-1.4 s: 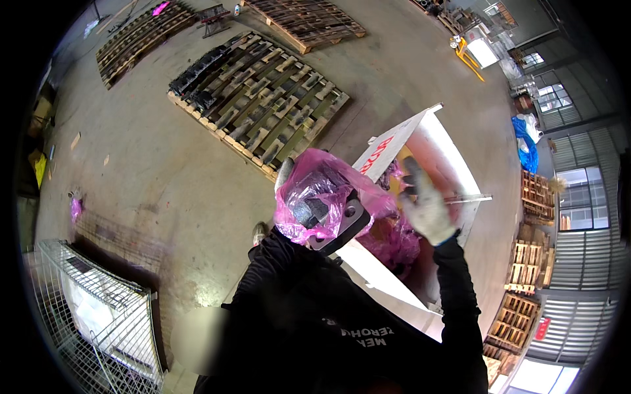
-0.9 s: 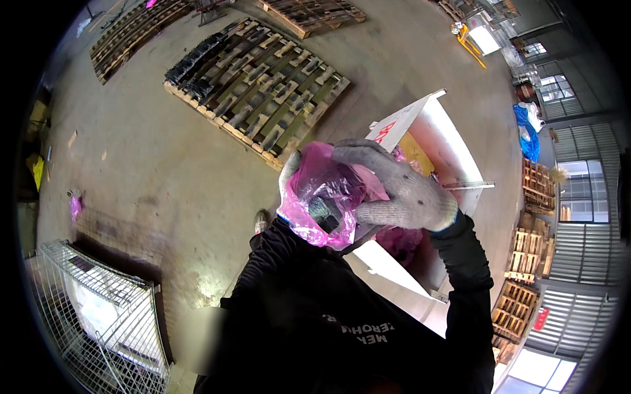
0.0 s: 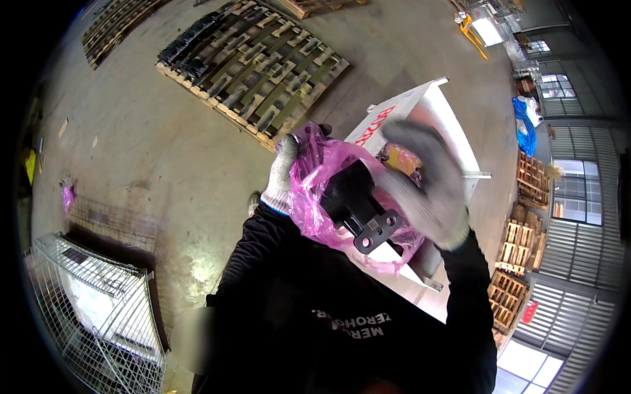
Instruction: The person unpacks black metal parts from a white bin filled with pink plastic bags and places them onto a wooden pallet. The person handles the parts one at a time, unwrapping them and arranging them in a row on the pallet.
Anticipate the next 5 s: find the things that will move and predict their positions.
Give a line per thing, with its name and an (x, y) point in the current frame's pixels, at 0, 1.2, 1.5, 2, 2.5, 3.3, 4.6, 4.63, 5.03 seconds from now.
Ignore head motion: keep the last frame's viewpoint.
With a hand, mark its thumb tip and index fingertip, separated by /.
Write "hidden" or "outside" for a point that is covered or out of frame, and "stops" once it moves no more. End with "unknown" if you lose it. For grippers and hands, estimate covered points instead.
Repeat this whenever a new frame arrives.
black metal housing with flanges: (347, 192) (350, 191) (360, 195) (358, 202) (378, 207) (414, 204) (425, 194) (425, 196) (411, 200)
pink plastic bag: (320, 185) (352, 170) (362, 184) (346, 174) (347, 130) hidden (400, 207) stops
left hand: (284, 137)/(317, 129) (323, 146)/(315, 127) (348, 218)/(352, 172) (331, 145)/(333, 135) (341, 111)/(336, 101) (377, 215)/(373, 212) (438, 158)/(441, 164) (439, 159)/(442, 165) (432, 165)/(434, 174)
right hand: (380, 180)/(385, 152) (365, 217)/(350, 216) (364, 220)/(351, 218) (357, 257)/(361, 243) (387, 259)/(368, 237) (414, 250)/(400, 228) (421, 236)/(403, 217) (420, 236)/(402, 217) (423, 217)/(399, 217)

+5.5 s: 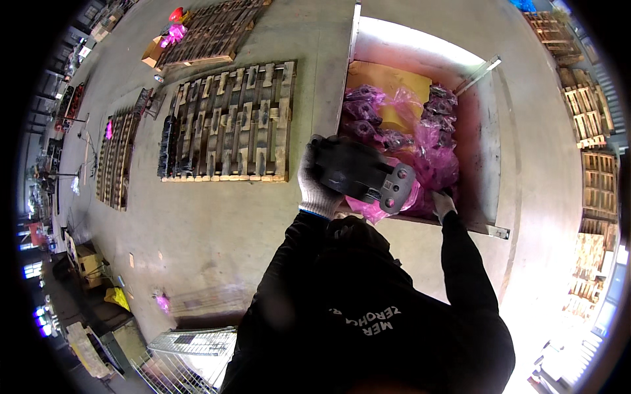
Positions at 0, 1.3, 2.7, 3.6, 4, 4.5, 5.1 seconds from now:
black metal housing with flanges: (350, 169) (315, 161) (191, 215) (143, 190) (131, 178) (126, 162) (162, 151)
left hand: (313, 144)/(327, 138) (277, 163)/(295, 150) (143, 217)/(160, 194) (125, 198)/(135, 181) (122, 180)/(129, 171) (122, 162)/(131, 154) (145, 202)/(151, 201)
right hand: (431, 191)/(430, 184) (431, 173)/(429, 163) (229, 190)/(218, 208) (146, 164)/(160, 192) (127, 150)/(143, 179) (125, 160)/(126, 169) (158, 155)/(167, 152)

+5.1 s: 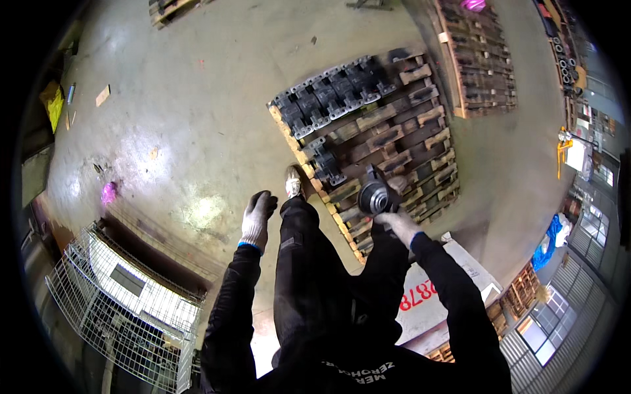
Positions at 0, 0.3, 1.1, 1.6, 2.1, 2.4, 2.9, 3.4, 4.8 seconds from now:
black metal housing with flanges: (377, 196) (361, 160) (344, 151) (344, 152) (341, 153) (341, 153) (339, 152) (339, 154) (339, 163)
left hand: (266, 195)/(270, 193) (311, 210)/(312, 207) (333, 184)/(332, 186) (339, 179)/(339, 180) (335, 181)/(335, 181) (334, 181)/(333, 182) (335, 181)/(334, 182) (335, 182)/(334, 183) (247, 257)/(244, 259)
right hand: (380, 216)/(383, 216) (366, 179)/(384, 163) (348, 168)/(364, 151) (345, 171)/(359, 153) (343, 170)/(357, 151) (343, 171)/(358, 152) (343, 170)/(355, 150) (342, 172)/(355, 153) (354, 290)/(365, 277)

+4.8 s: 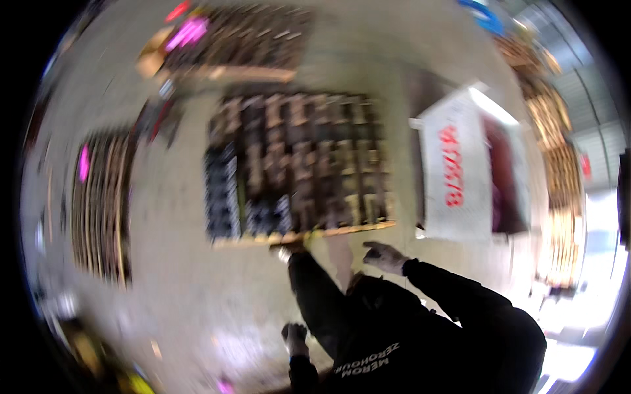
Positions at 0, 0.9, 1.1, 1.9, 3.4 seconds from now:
left hand: (292, 325)/(292, 327) (339, 272)/(336, 275) (352, 233)/(349, 232) (471, 184)/(451, 184) (473, 189)/(468, 186)
right hand: (366, 262)/(364, 245) (452, 285)/(452, 281) (469, 281)/(469, 280) (491, 213)/(489, 209) (465, 200)/(461, 195)

